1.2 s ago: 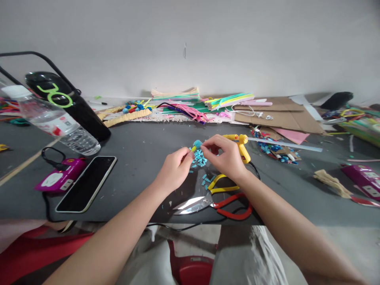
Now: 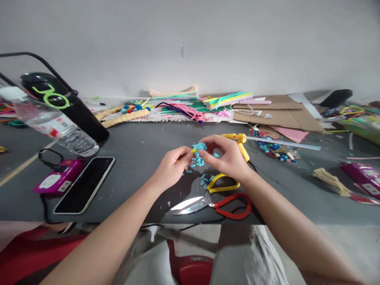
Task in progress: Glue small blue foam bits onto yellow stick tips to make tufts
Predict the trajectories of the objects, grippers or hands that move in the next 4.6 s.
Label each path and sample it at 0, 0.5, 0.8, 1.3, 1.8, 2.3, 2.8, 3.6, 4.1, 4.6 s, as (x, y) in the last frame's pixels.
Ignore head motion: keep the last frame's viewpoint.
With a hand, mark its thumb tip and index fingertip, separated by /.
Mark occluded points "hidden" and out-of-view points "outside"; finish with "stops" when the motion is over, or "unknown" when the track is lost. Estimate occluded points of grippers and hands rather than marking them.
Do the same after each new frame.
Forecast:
yellow stick with blue tuft: (195, 150) (193, 150) (187, 149) (180, 149) (196, 155) (199, 169) (199, 175) (199, 179) (198, 172) (202, 173)
left hand: (195, 153)/(193, 162) (196, 153)/(195, 162) (190, 152)/(191, 156) (184, 154)/(183, 162) (196, 158)/(193, 167) (201, 173)/(198, 180) (200, 176)/(200, 177) (203, 182)/(196, 193) (197, 176)/(197, 178) (199, 180)/(201, 180)
right hand: (200, 153)/(199, 145) (203, 157)/(201, 140) (209, 145)/(204, 139) (200, 147)/(197, 146) (212, 147)/(213, 150) (224, 189)/(220, 158) (206, 191)/(207, 170) (212, 202)/(208, 168) (215, 183)/(210, 164) (210, 178)/(206, 166)

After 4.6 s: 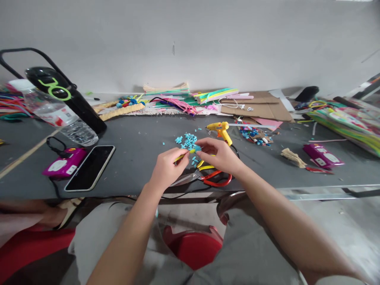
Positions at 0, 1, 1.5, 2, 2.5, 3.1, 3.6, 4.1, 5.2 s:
left hand: (188, 155)/(191, 157) (187, 154)/(188, 155) (184, 152)/(185, 153) (184, 152)/(186, 152) (186, 153)/(189, 152) (186, 154)/(191, 153) (186, 155)/(191, 153) (190, 152)/(185, 148) (188, 150)/(186, 150)
right hand: (197, 154)/(194, 146) (202, 149)/(198, 145) (208, 144)/(213, 155) (206, 143)/(212, 155) (198, 154)/(193, 146) (196, 154)/(193, 149) stops

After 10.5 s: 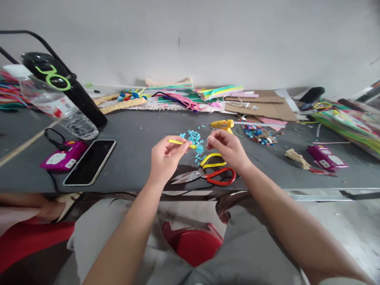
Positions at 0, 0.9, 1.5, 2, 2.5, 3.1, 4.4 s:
yellow stick with blue tuft: (190, 146) (165, 136) (163, 130) (189, 131) (204, 131) (200, 127) (198, 132)
left hand: (190, 145)/(186, 143) (166, 135)/(160, 132) (161, 128)/(155, 127) (188, 133)/(180, 127) (201, 139)/(193, 138) (203, 138)/(201, 140) (209, 145)/(203, 147)
right hand: (209, 138)/(210, 142) (238, 119)/(237, 139) (207, 136)/(214, 147) (198, 147)/(194, 134) (206, 136)/(204, 143) (216, 128)/(221, 143) (204, 144)/(207, 146)

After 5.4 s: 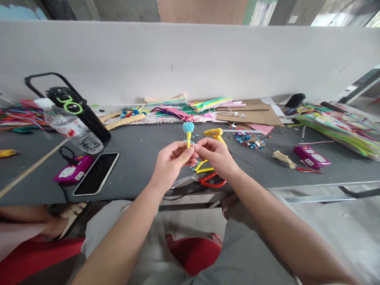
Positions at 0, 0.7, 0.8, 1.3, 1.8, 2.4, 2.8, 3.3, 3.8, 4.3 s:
yellow stick with blue tuft: (189, 138) (186, 141) (185, 141) (182, 139) (180, 136) (189, 138) (185, 135) (175, 134) (144, 122) (176, 135)
left hand: (194, 149)/(195, 147) (189, 149)/(188, 155) (190, 149)/(188, 156) (187, 146)/(186, 155) (187, 144)/(187, 154) (188, 145)/(191, 156) (185, 143)/(191, 146) (177, 138)/(178, 147) (148, 127)/(151, 134) (179, 138)/(179, 148)
right hand: (194, 146)/(196, 150) (189, 153)/(192, 157) (189, 153)/(192, 158) (188, 152)/(190, 158) (196, 146)/(203, 160) (195, 145)/(192, 147) (203, 137)/(206, 153) (215, 128)/(212, 140) (205, 151)/(210, 158) (193, 148)/(195, 151)

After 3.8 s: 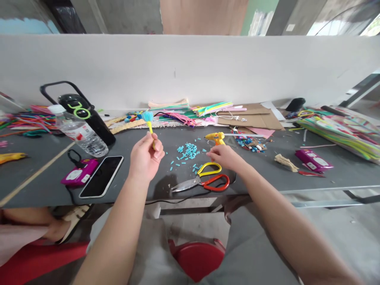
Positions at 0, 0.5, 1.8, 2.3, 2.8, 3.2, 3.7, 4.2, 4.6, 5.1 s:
yellow stick with blue tuft: (150, 127) (180, 139) (181, 144) (182, 145) (184, 144) (184, 144) (183, 143) (183, 144) (183, 143) (196, 151)
left hand: (155, 131)/(157, 138) (184, 142)/(183, 152) (196, 154)/(196, 154) (194, 153)/(194, 156) (194, 152)/(195, 156) (193, 151)/(197, 152) (191, 151)/(195, 153) (192, 152)/(195, 154) (184, 145)/(192, 152) (193, 150)/(192, 165)
right hand: (208, 154)/(212, 161) (197, 151)/(198, 154) (196, 155)/(197, 160) (196, 155)/(196, 162) (196, 155)/(196, 162) (197, 154)/(197, 161) (196, 154)/(197, 151) (204, 145)/(207, 158) (200, 152)/(200, 157) (200, 158)/(200, 138)

